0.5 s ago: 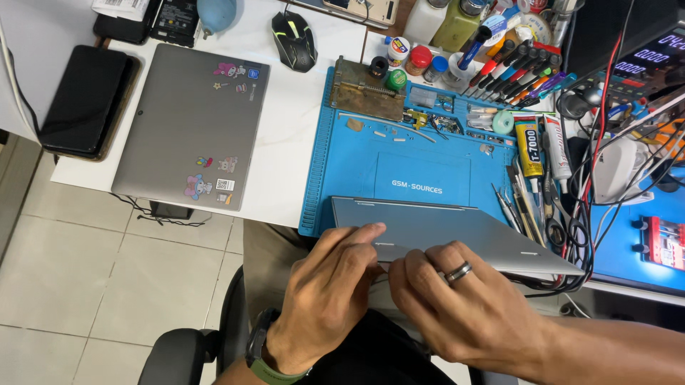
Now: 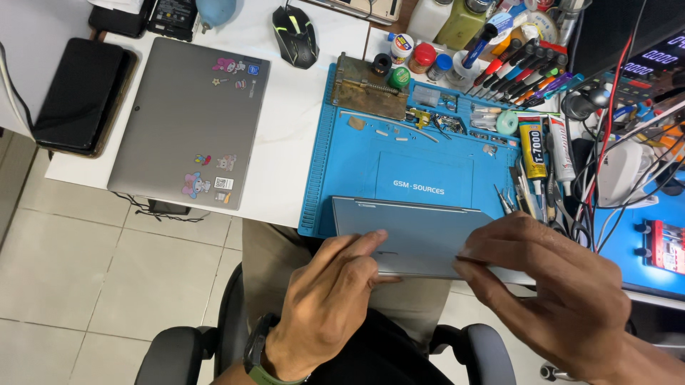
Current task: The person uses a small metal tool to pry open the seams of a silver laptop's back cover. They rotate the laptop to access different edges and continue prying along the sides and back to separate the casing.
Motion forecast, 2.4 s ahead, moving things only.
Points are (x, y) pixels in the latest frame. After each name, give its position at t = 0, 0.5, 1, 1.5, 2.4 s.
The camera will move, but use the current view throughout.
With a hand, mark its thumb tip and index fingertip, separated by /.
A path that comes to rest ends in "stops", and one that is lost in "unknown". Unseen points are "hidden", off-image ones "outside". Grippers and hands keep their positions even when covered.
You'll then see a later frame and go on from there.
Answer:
silver laptop: (428, 237) (431, 235) (423, 230) (420, 236) (411, 247)
small metal pry tool: hidden (411, 286) (434, 280) (479, 264) (440, 309)
left hand: (364, 256)/(370, 272) (364, 260)/(366, 280) (366, 262)/(365, 277) (392, 277)/(343, 291) (355, 305)/(351, 283)
right hand: (458, 267)/(471, 256) (444, 270)/(401, 263) (431, 273)/(407, 237) (475, 247)/(472, 230) (468, 312)/(463, 304)

